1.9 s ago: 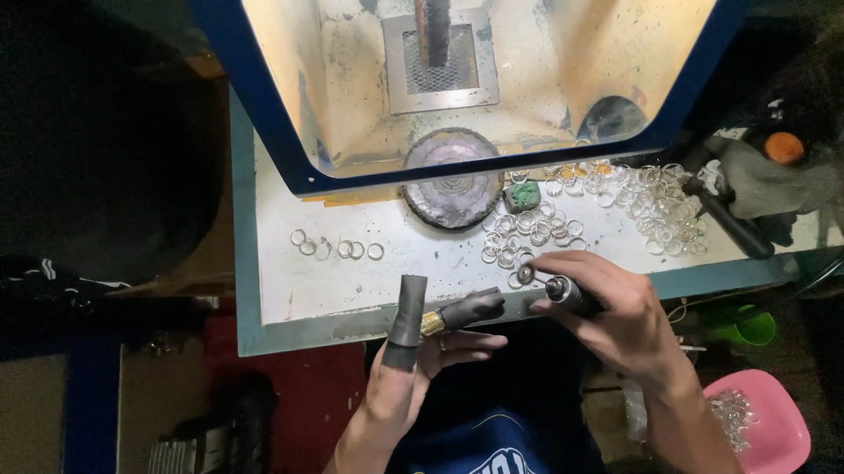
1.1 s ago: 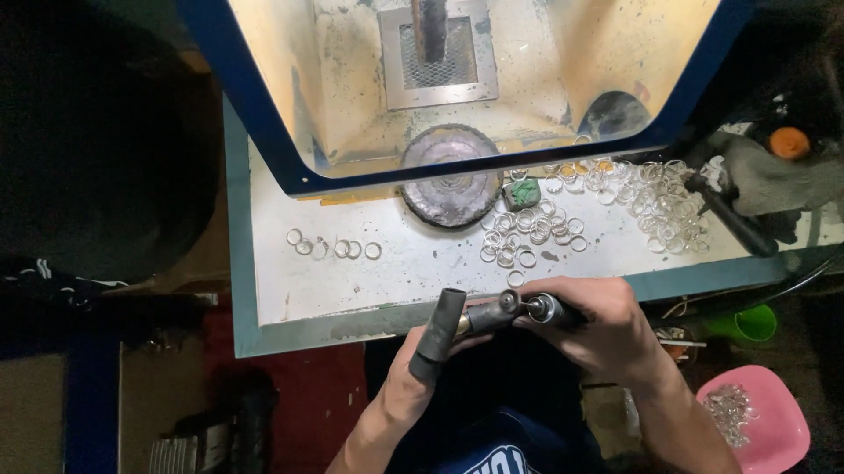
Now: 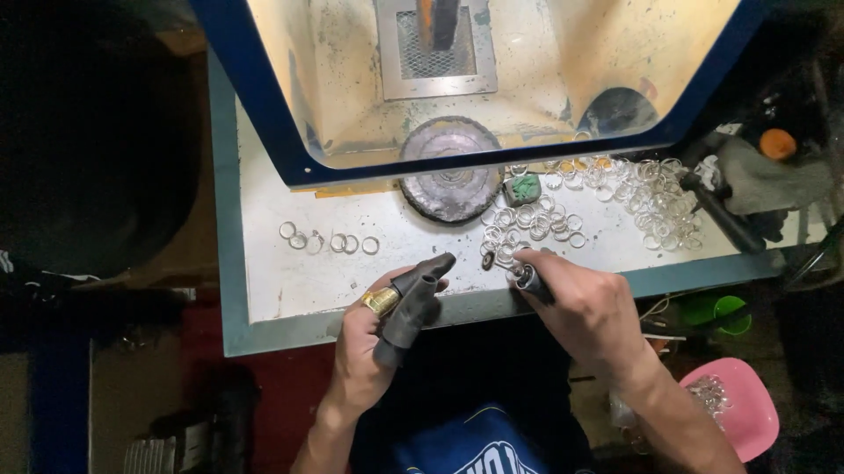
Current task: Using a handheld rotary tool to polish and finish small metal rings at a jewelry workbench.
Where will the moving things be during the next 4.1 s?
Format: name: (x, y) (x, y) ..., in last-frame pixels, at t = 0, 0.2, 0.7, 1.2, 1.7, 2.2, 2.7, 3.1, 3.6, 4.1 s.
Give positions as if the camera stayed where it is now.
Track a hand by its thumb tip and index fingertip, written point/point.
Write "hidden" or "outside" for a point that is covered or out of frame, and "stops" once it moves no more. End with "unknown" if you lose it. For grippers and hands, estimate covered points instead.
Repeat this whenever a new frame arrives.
handheld rotary tool: (531, 280) (534, 278) (501, 255) (471, 209) (493, 219) (583, 231) (569, 226) (572, 226) (511, 240) (498, 233)
left hand: (420, 311)/(433, 272) (462, 310)/(429, 259) (462, 249)/(456, 258) (426, 226)/(441, 210) (408, 223)/(429, 226) (403, 232)/(436, 229) (395, 235)/(429, 237) (398, 229)/(427, 234) (406, 217)/(422, 229) (404, 218)/(411, 235)
right hand: (507, 290)/(520, 257) (510, 283)/(515, 253) (476, 263)/(476, 210) (463, 217)/(461, 172) (469, 233)/(482, 185) (569, 229)/(583, 209) (556, 225)/(569, 203) (557, 223)/(572, 199) (506, 249)/(498, 206) (490, 244)/(483, 198)

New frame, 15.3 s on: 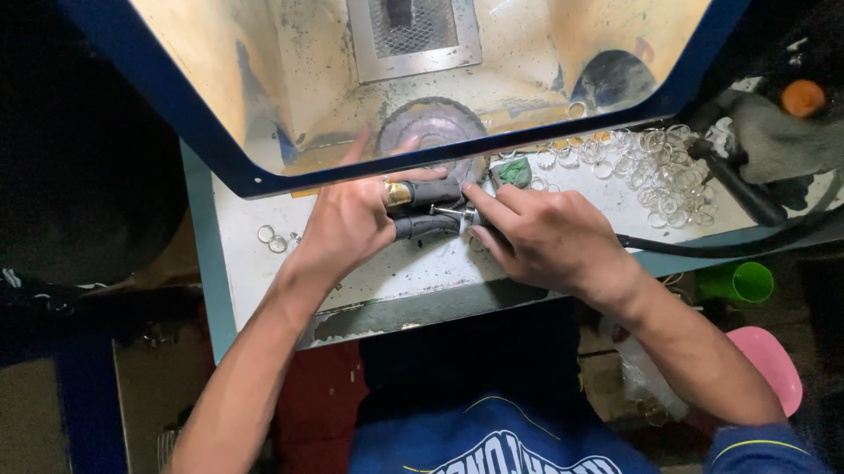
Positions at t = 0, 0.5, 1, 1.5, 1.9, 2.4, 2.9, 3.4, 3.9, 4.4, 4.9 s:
handheld rotary tool: (484, 221) (487, 224) (516, 229) (539, 240) (554, 239) (589, 235) (538, 243) (492, 238) (445, 202) (449, 210) (574, 225)
small silver ring: (433, 209) (433, 213) (433, 236) (381, 249) (381, 249) hidden hidden hidden hidden hidden hidden
left hand: (380, 212)/(398, 228) (384, 209)/(409, 224) (409, 219)/(437, 212) (363, 267)/(359, 245) (371, 301)/(336, 253) (337, 297)/(351, 252) (351, 307)/(378, 285) (350, 314)/(365, 334) (369, 258)/(392, 274) (408, 225)/(420, 210) (387, 234)/(413, 224)
right hand: (480, 231)/(464, 186) (482, 232)/(469, 186) (505, 236)/(499, 183) (521, 247)/(521, 199) (544, 251)/(544, 200) (567, 245)/(574, 184) (514, 254)/(531, 188) (485, 235)/(477, 197) (435, 207)/(421, 164) (435, 220)/(440, 156) (555, 224)/(571, 196)

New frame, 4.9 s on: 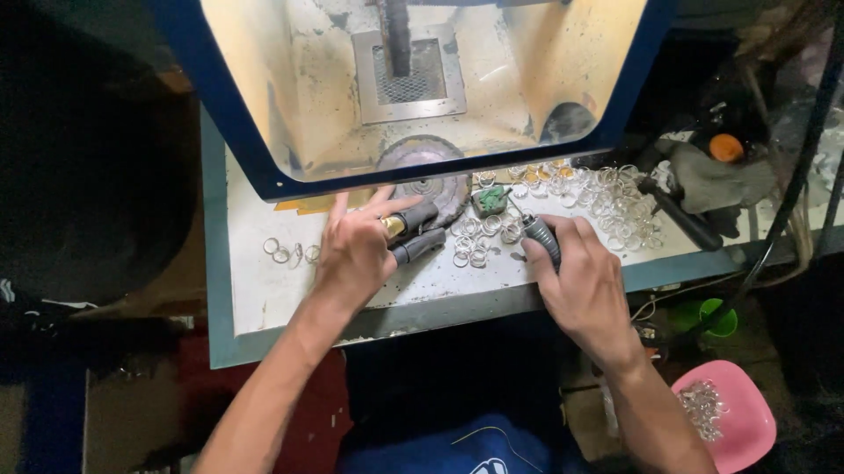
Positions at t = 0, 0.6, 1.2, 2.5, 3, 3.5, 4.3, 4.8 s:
handheld rotary tool: (542, 240) (532, 229) (495, 246) (463, 244) stops
left hand: (381, 248)/(404, 240) (385, 237)/(405, 236) (375, 218)/(410, 224) (373, 227)/(403, 224) (377, 226)/(406, 222) (370, 226)/(400, 229) (376, 228)/(406, 223) (375, 229)/(406, 221)
right hand: (525, 237)/(539, 217) (521, 232)/(533, 205) (489, 259)/(488, 215) (463, 254)/(452, 211) stops

